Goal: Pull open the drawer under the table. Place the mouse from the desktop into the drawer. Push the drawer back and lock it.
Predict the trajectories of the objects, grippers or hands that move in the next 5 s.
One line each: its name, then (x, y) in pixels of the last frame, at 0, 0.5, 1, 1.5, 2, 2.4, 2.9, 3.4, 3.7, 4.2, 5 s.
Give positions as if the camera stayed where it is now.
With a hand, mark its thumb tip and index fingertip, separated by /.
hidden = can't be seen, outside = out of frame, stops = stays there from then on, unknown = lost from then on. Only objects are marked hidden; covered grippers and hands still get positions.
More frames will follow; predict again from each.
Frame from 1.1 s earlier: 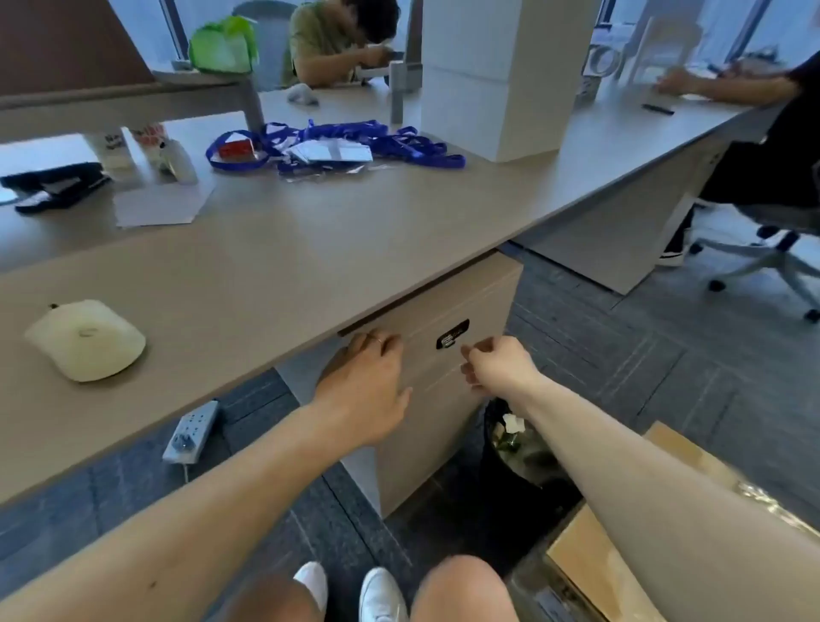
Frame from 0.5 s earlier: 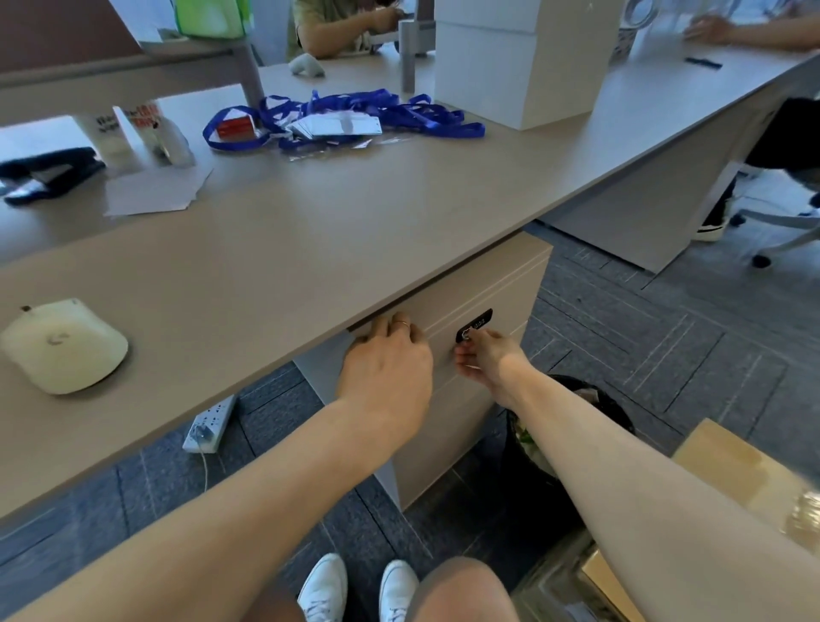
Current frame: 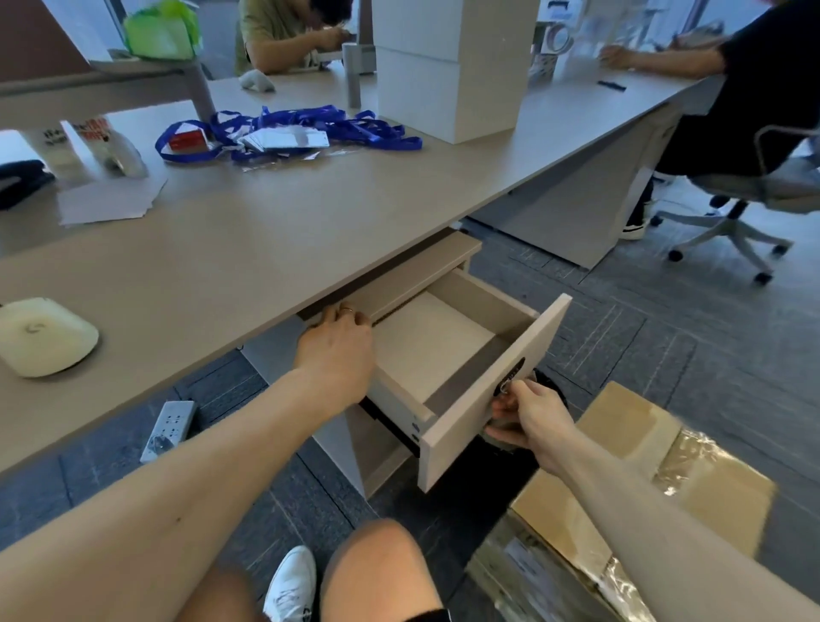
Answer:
light wooden drawer with black lock: (461, 365) (486, 389) (493, 391) (493, 391) (493, 391) (493, 391) (493, 391) (493, 391) (493, 391) (493, 391) (457, 366)
white computer mouse: (45, 336) (45, 336) (45, 336) (45, 336) outside (175, 267) (452, 308) (444, 351) (437, 347) (397, 345) (397, 345)
left hand: (348, 361)/(351, 324) (437, 407)/(403, 358) (197, 262)/(177, 224) outside outside (110, 336)/(87, 292) (378, 381)/(372, 318) (404, 390)/(363, 307) (410, 383)/(366, 308) (413, 382)/(366, 307) (420, 360)/(366, 312)
right hand: (510, 384)/(495, 396) (562, 424)/(544, 432) (418, 326)/(440, 282) (33, 324)/(78, 263) outside (205, 287)/(194, 248) (459, 324)/(460, 278) (461, 367)/(445, 334) (452, 367)/(443, 335) (457, 326)/(476, 281) (510, 337)/(557, 317)

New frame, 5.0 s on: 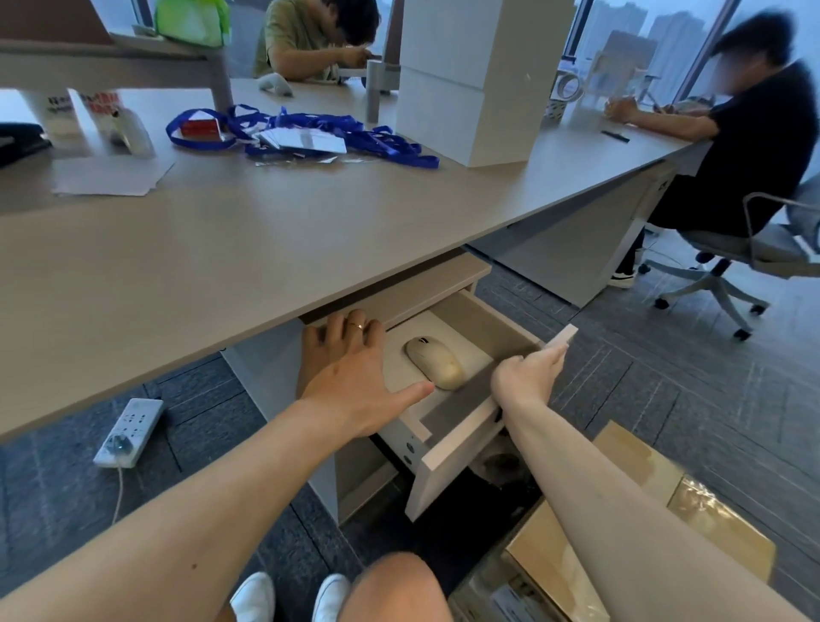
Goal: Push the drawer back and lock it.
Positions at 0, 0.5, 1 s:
light wooden drawer with black lock: (461, 391) (439, 347) (421, 330)
left hand: (434, 381)/(377, 322) (405, 382)/(376, 329) (344, 363)/(371, 315)
right hand: (522, 366)/(571, 350) (471, 322)/(487, 320) (426, 322)/(439, 308)

